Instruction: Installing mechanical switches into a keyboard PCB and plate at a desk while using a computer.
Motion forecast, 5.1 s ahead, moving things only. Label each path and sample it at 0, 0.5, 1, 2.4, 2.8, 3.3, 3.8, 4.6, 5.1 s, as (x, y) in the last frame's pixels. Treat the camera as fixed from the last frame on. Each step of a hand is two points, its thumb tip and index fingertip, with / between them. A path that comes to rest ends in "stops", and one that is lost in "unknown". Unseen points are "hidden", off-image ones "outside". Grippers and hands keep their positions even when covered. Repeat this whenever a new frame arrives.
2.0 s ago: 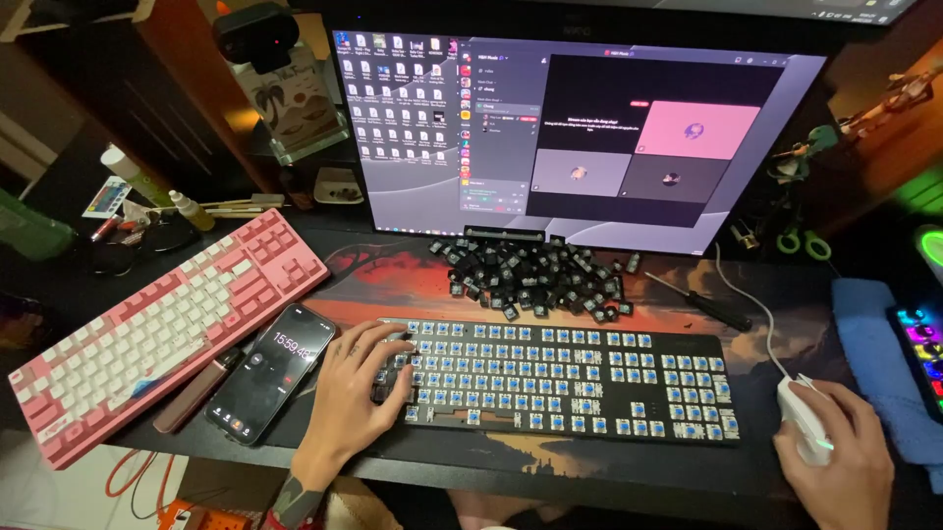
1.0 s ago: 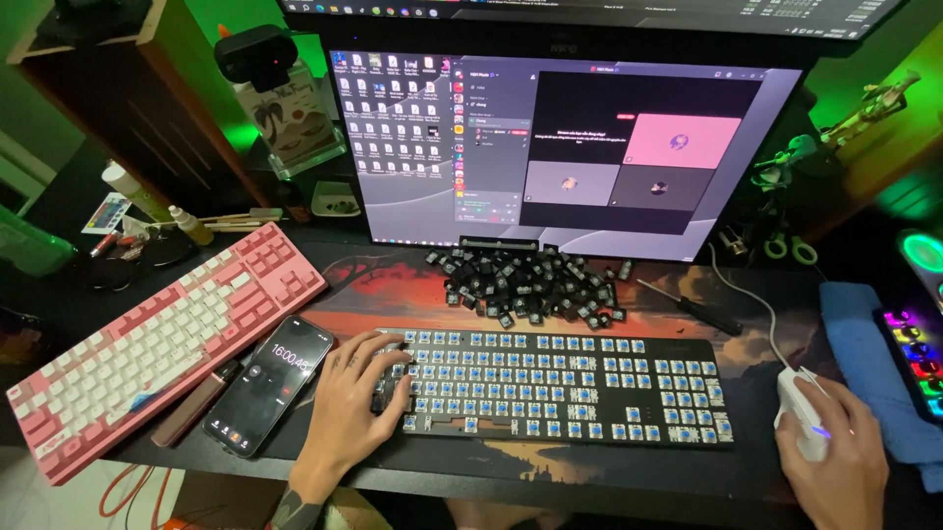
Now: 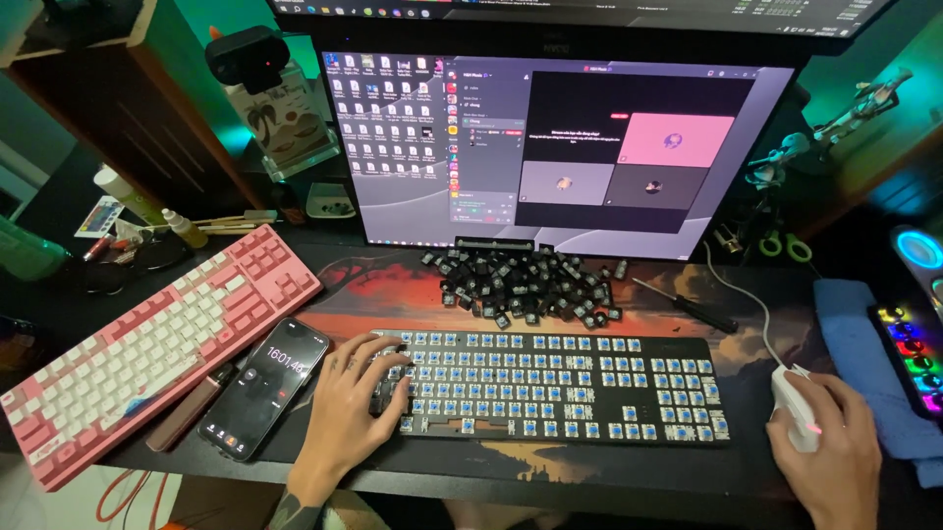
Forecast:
black-handled screwdriver: (690, 306) (690, 306) (690, 306) (650, 273) (550, 302) (538, 300) (525, 290) stops
white wired mouse: (796, 408) (796, 407) (795, 408) (800, 428) (800, 428) (800, 428) (800, 428) (791, 413) (795, 416)
left hand: (407, 380)/(406, 364) (408, 380)/(407, 363) (406, 380)/(405, 361) (426, 440)/(402, 327) (447, 436)/(429, 323) (554, 286)/(584, 273) (555, 273)/(545, 274) (550, 255)/(584, 278) (540, 248)/(579, 287)
right hand: (788, 415)/(789, 377) (784, 414)/(788, 376) (788, 418)/(795, 374) (641, 275)/(633, 263) (545, 300)/(533, 288) (535, 314)/(532, 301) (579, 346)/(572, 291) (780, 413)/(787, 374) (782, 421)/(790, 383)

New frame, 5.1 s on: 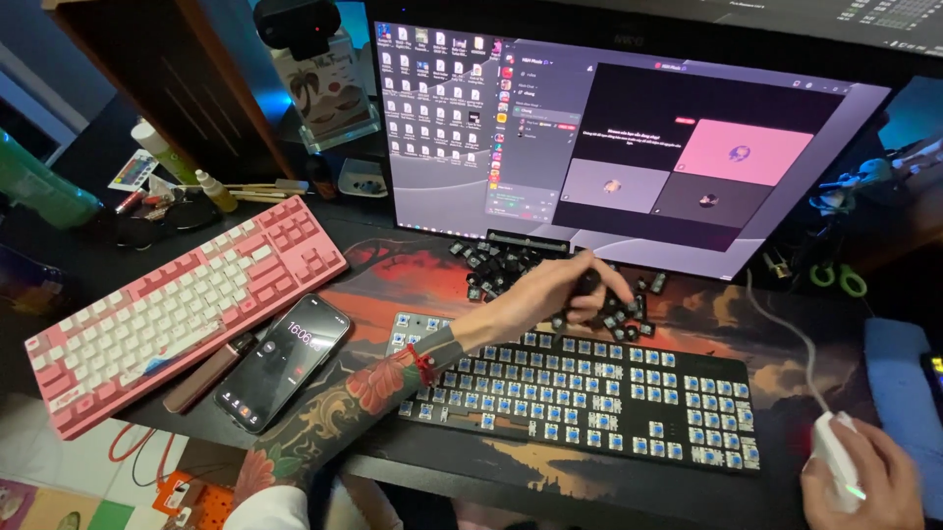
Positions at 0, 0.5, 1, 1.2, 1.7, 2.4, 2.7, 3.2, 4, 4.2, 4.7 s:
left hand: (592, 255)/(628, 301) (597, 273)/(622, 292) (598, 265)/(617, 269) (599, 271)/(611, 288) (606, 282)/(605, 284) (598, 263)/(618, 278) (613, 293)/(607, 286) (611, 283)/(594, 280) (597, 268)/(607, 300) (605, 281)/(597, 277) (607, 287)/(609, 284)
right hand: (819, 462)/(834, 424) (813, 459)/(818, 422) (816, 458)/(821, 421) (814, 464)/(824, 421) (821, 461)/(837, 420) (821, 461)/(833, 421) (820, 461)/(833, 423) (821, 463)/(835, 422) (829, 452)/(855, 419) stops

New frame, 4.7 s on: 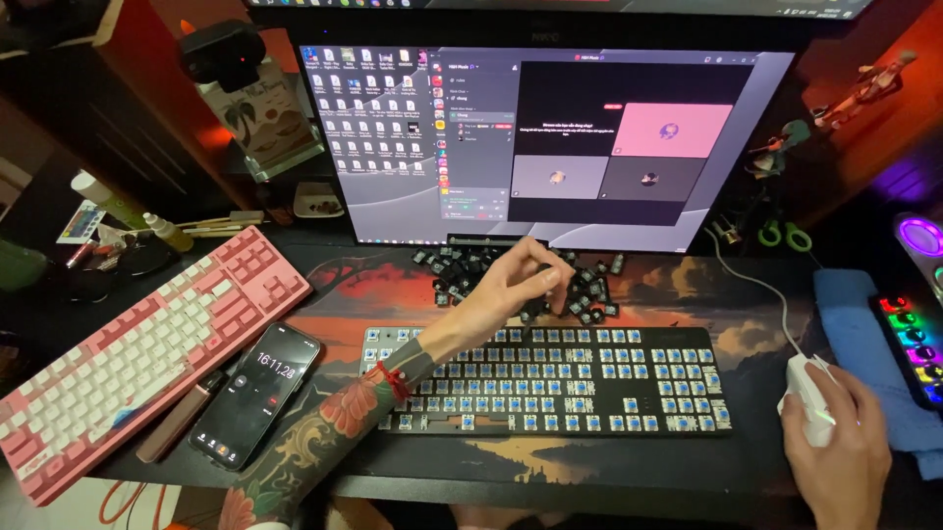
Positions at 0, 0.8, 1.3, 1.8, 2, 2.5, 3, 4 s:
left hand: (557, 276)/(560, 273) (534, 244)/(572, 279) (531, 238)/(572, 276) (531, 241)/(567, 272) (545, 262)/(557, 279) (549, 267)/(557, 277) (549, 265)/(554, 269) (552, 271)/(541, 265)

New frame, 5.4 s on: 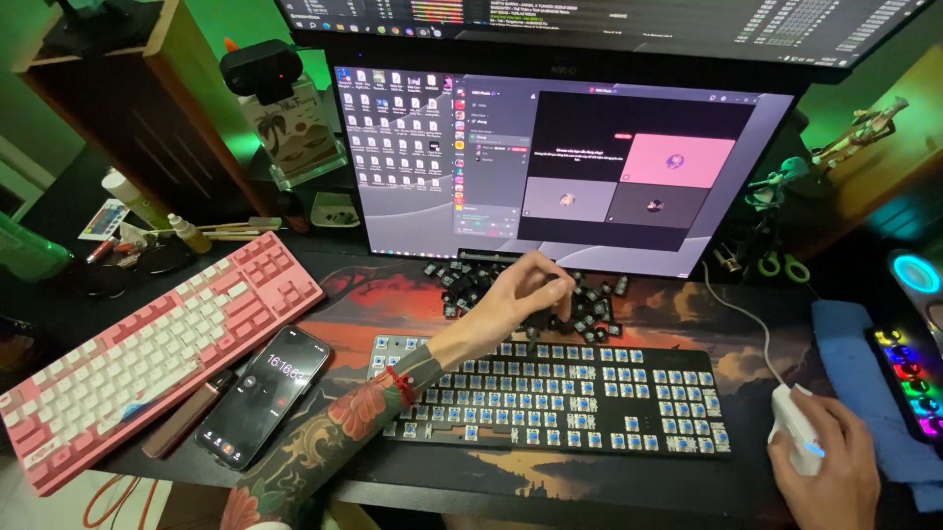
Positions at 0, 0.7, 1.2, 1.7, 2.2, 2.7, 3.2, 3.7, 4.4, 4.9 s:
left hand: (561, 289)/(564, 284) (560, 282)/(556, 282) (560, 281)/(561, 285) (561, 283)/(571, 293) (560, 282)/(565, 286) (558, 279)/(554, 277) (554, 276)/(550, 272) (545, 266)/(566, 273) (566, 288)/(566, 287) (557, 279)/(565, 289)

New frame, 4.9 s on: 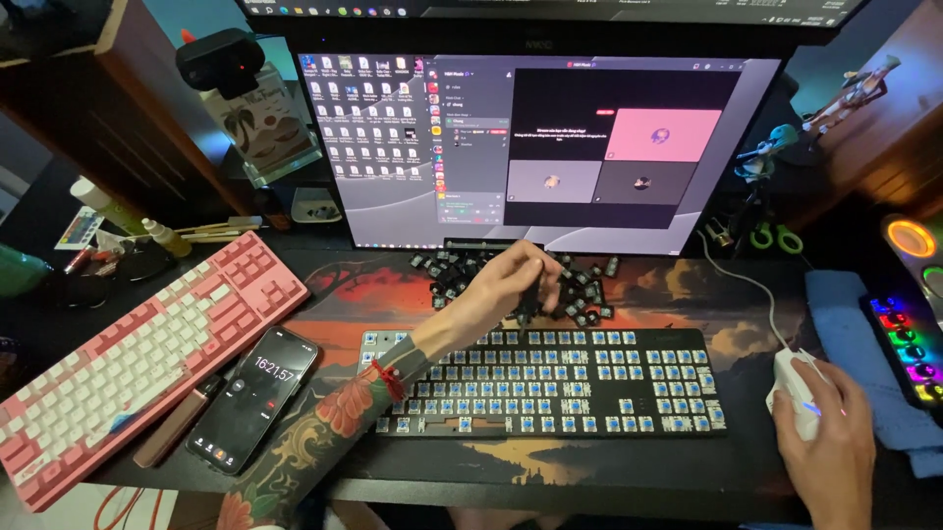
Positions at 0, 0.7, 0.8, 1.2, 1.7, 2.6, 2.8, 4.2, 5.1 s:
left hand: (541, 265)/(550, 275) (540, 264)/(551, 266) (527, 239)/(569, 273) (545, 268)/(544, 269) (545, 267)/(541, 269) (541, 259)/(542, 272) (540, 256)/(554, 279) (537, 253)/(544, 269) (525, 242)/(563, 266)

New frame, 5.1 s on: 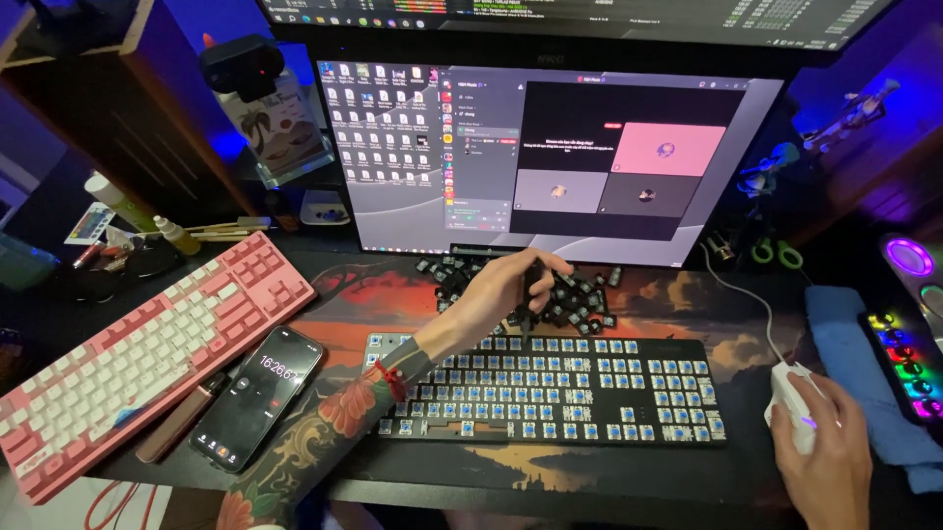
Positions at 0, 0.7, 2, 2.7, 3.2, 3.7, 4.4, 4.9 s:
black-handled screwdriver: (528, 300) (530, 300) (524, 305) (538, 315) hidden hidden (395, 320) (395, 320)
white wired mouse: (794, 408) (794, 408) (792, 414) (787, 416) (804, 416) (810, 419) (820, 449) (820, 449)
left hand: (534, 248)/(570, 273) (538, 252)/(567, 279) (554, 279)/(554, 277) (565, 293)/(583, 305) (524, 459)/(511, 439) (405, 417)/(466, 367) (274, 362)/(297, 373) (80, 421)/(61, 418)
right hand: (782, 409)/(793, 377) (781, 412)/(794, 378) (782, 415)/(788, 379) (780, 424)/(781, 387) (790, 420)/(805, 385) (795, 425)/(809, 389) (741, 377)/(736, 362) (200, 405)/(170, 366)

